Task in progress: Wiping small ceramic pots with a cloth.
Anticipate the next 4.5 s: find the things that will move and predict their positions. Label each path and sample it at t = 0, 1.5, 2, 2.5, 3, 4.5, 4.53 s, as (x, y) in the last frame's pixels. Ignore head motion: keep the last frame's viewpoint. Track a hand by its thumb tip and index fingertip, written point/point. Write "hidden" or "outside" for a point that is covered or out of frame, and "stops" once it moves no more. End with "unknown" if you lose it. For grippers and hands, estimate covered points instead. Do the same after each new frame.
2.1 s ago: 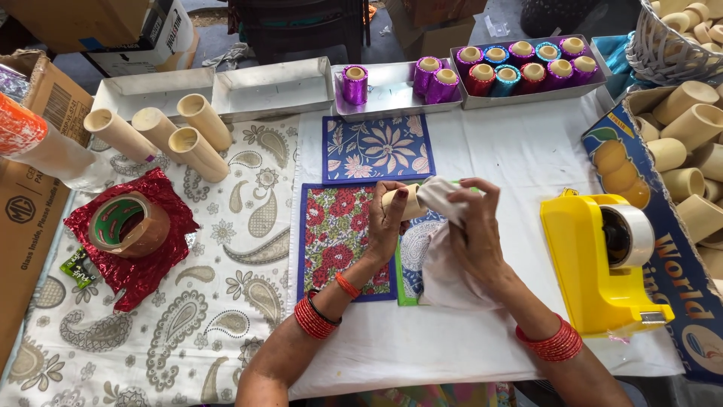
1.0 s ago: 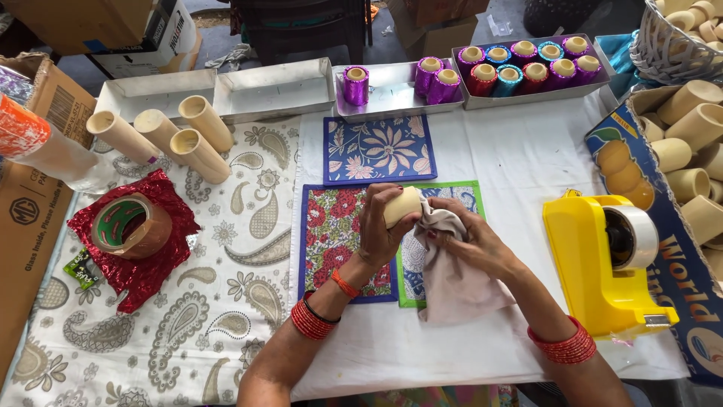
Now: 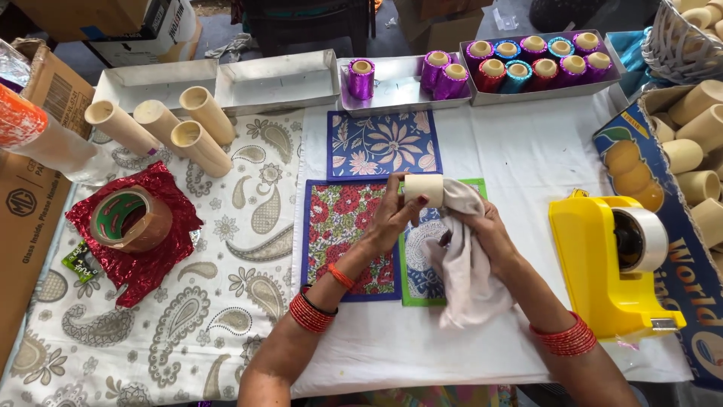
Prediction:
small cream cylindrical pot: (424, 190) (419, 191) (423, 193) (422, 195) (414, 204) (419, 201) (420, 199)
pale pinkish-white cloth: (465, 262) (453, 274) (453, 273) (453, 264) (453, 275) stops
left hand: (422, 196)/(415, 181) (424, 200)/(415, 174) (429, 211)/(413, 161) (422, 200)/(421, 187) (416, 196)/(416, 194) stops
right hand: (458, 210)/(446, 195) (449, 216)/(446, 188) (455, 210)/(447, 188) (456, 216)/(439, 200) (452, 225)/(429, 205) (446, 230)/(435, 209) (450, 225)/(437, 206)

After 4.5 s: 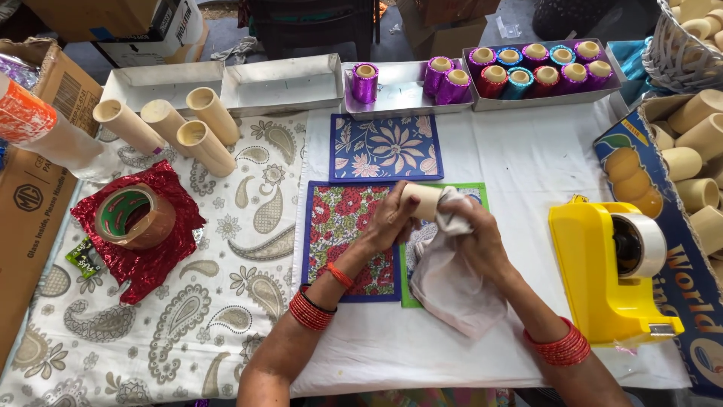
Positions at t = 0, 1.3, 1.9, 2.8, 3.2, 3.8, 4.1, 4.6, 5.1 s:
small cream cylindrical pot: (420, 201) (420, 201) (424, 201) (438, 193) (425, 204) (424, 204) (430, 197) (426, 199) (418, 208)
left hand: (416, 199)/(420, 195) (419, 200)/(418, 198) (417, 198)/(424, 198) (439, 218)/(421, 164) (423, 201)/(418, 198) (419, 200)/(420, 202) (432, 209)/(418, 172) (428, 206)/(420, 178) (420, 203)/(413, 196)
right hand: (449, 228)/(437, 209) (459, 229)/(439, 210) (458, 225)/(441, 205) (464, 214)/(458, 192) (456, 231)/(442, 213) (445, 231)/(438, 213) (458, 218)/(452, 193) (455, 219)/(442, 204) (446, 236)/(431, 217)

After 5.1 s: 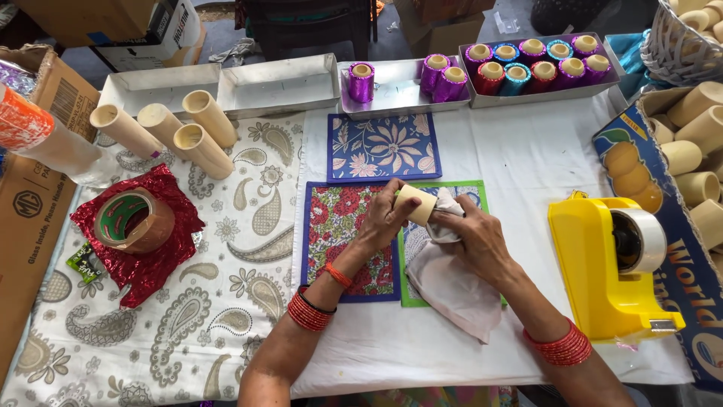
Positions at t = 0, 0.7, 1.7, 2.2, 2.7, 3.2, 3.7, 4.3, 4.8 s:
pale pinkish-white cloth: (452, 277) (451, 278) (460, 256) (457, 270) (455, 285) (446, 275) (444, 281) stops
left hand: (417, 199)/(411, 193) (425, 204)/(415, 190) (396, 184)/(419, 190) (403, 185)/(421, 189) (401, 190)/(423, 200) (399, 197)/(404, 189) (404, 188)/(411, 212) (396, 192)/(414, 201) (418, 203)/(411, 188)
right hand: (444, 232)/(429, 214) (452, 231)/(439, 196) (480, 192)/(471, 176) (463, 214)/(471, 202) (432, 241)/(425, 218) (426, 239)/(437, 199) (429, 239)/(413, 219) (426, 232)/(428, 214) (423, 227)/(429, 206)

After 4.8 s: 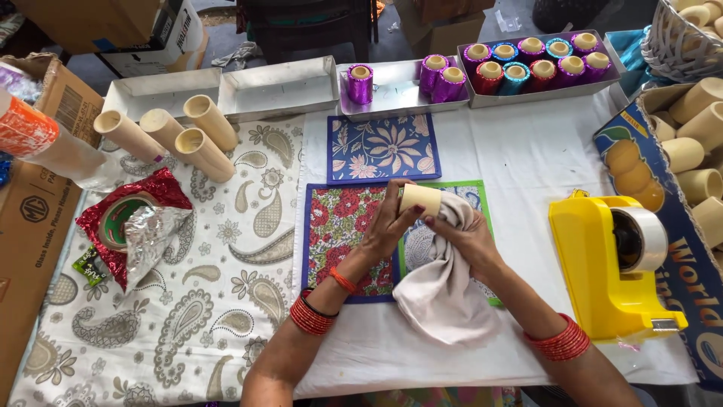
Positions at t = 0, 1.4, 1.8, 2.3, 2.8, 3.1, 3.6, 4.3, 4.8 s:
left hand: (419, 203)/(413, 188) (422, 208)/(410, 178) (426, 210)/(414, 187) (409, 196)/(418, 198) (419, 201)/(412, 184) (414, 202)/(411, 183) (406, 193)/(408, 200) (409, 197)/(415, 194) (431, 212)/(420, 182)
right hand: (425, 227)/(431, 206) (446, 219)/(439, 196) (454, 221)/(437, 201) (453, 227)/(432, 211) (449, 220)/(441, 198) (451, 225)/(434, 205) (448, 232)/(428, 218) (447, 230)/(431, 212) (453, 216)/(446, 196)

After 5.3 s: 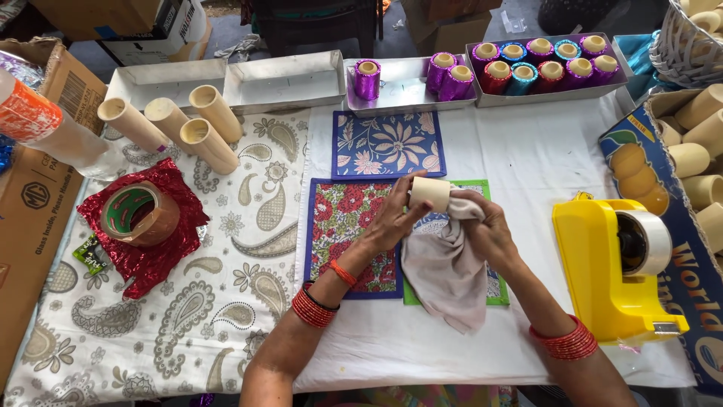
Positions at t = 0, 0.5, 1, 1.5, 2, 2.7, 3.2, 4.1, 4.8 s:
small cream cylindrical pot: (429, 194) (420, 201) (414, 200) (416, 200) (415, 203) (421, 198) (421, 208) (428, 213) (438, 238)
pale pinkish-white cloth: (446, 266) (442, 273) (438, 271) (443, 264) (476, 286) (455, 261) (443, 276) (447, 285) (456, 292)
left hand: (430, 203)/(424, 172) (419, 193)/(420, 190) (410, 188)/(421, 190) (419, 193)/(416, 191) (399, 182)/(421, 188) (410, 188)/(419, 185) (418, 197)/(415, 195) (433, 209)/(425, 192) (453, 254)/(447, 217)
right hand: (458, 215)/(445, 199) (457, 223)/(435, 207) (445, 229)/(434, 204) (445, 223)/(435, 195) (477, 225)/(460, 222) (473, 199)/(494, 163) (421, 236)/(443, 187) (439, 228)/(443, 183) (457, 206)/(438, 210)

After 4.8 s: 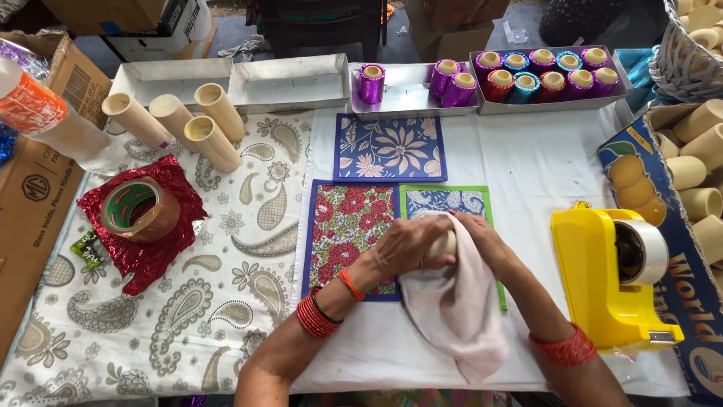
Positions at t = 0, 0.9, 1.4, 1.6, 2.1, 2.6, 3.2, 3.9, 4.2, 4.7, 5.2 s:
small cream cylindrical pot: (441, 242) (444, 231) (426, 215) (442, 226) (425, 215) (433, 217) (435, 219) (428, 211) (437, 218) (445, 210) hidden
pale pinkish-white cloth: (458, 296) (461, 292) (448, 277) (459, 286) (446, 280) (448, 285) (452, 282) (444, 286) (449, 288) (448, 282) (453, 252)
left hand: (455, 259)/(450, 221) (453, 248)/(453, 213) (428, 209)/(427, 207) (458, 243)/(443, 207) (422, 208)/(425, 207) (443, 218)/(432, 198) (436, 216)/(428, 197) (433, 211)/(424, 197) (450, 227)/(433, 203) (449, 221)/(437, 202) (427, 208)/(441, 199)
right hand: (459, 211)/(440, 215) (465, 205)/(445, 205) (435, 234)/(446, 204) (465, 206)/(446, 202) (432, 236)/(443, 209) (460, 211)/(453, 199) (461, 209)/(442, 200) (457, 215)/(457, 197) (463, 211)/(458, 196) (472, 200)/(451, 194) (463, 223)/(469, 205)

